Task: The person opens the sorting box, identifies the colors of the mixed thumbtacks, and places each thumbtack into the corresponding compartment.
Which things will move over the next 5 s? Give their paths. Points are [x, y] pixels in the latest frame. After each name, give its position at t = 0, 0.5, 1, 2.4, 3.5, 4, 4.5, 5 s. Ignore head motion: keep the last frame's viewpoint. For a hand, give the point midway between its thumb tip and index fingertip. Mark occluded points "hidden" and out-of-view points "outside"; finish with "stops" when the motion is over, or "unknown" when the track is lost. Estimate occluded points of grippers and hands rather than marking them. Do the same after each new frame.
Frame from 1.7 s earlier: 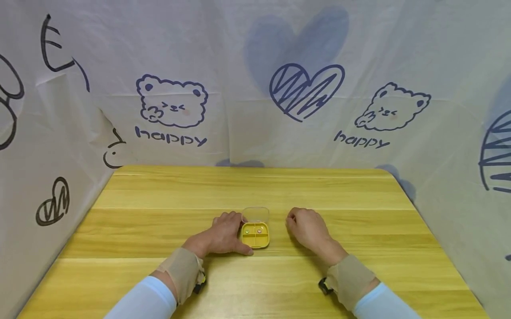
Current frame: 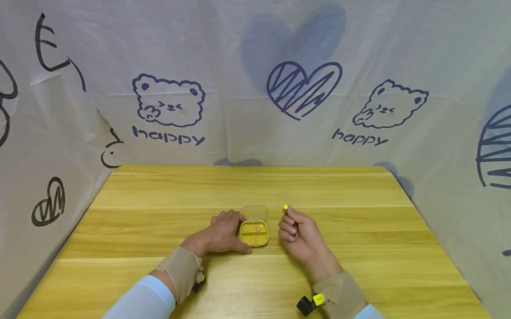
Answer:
yellow thumbtack: [285, 207] [285, 209] [285, 210] [262, 222] hidden hidden [245, 241] [245, 241]
right hand: [284, 207] [283, 209] [283, 210] [261, 220] [246, 234] [246, 235] [256, 227] [293, 214]

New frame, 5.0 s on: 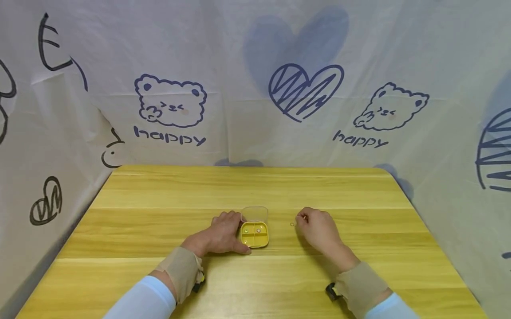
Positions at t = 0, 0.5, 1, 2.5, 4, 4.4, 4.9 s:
red thumbtack: [292, 224] [292, 224] hidden [283, 214] [291, 211] stops
right hand: [293, 215] [294, 221] [288, 220] [282, 211] [288, 210] stops

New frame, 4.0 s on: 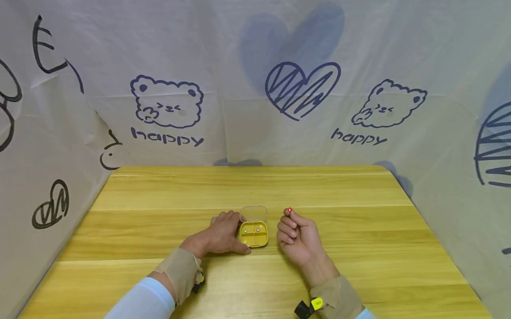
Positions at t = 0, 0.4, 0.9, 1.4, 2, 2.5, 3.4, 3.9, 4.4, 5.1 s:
red thumbtack: [290, 210] [292, 209] [290, 210] [273, 217] hidden hidden [259, 240] [259, 240] [259, 240] hidden
right hand: [287, 209] [288, 208] [287, 210] [271, 215] [260, 231] [259, 233] [265, 203] [261, 212] [261, 215] [257, 227]

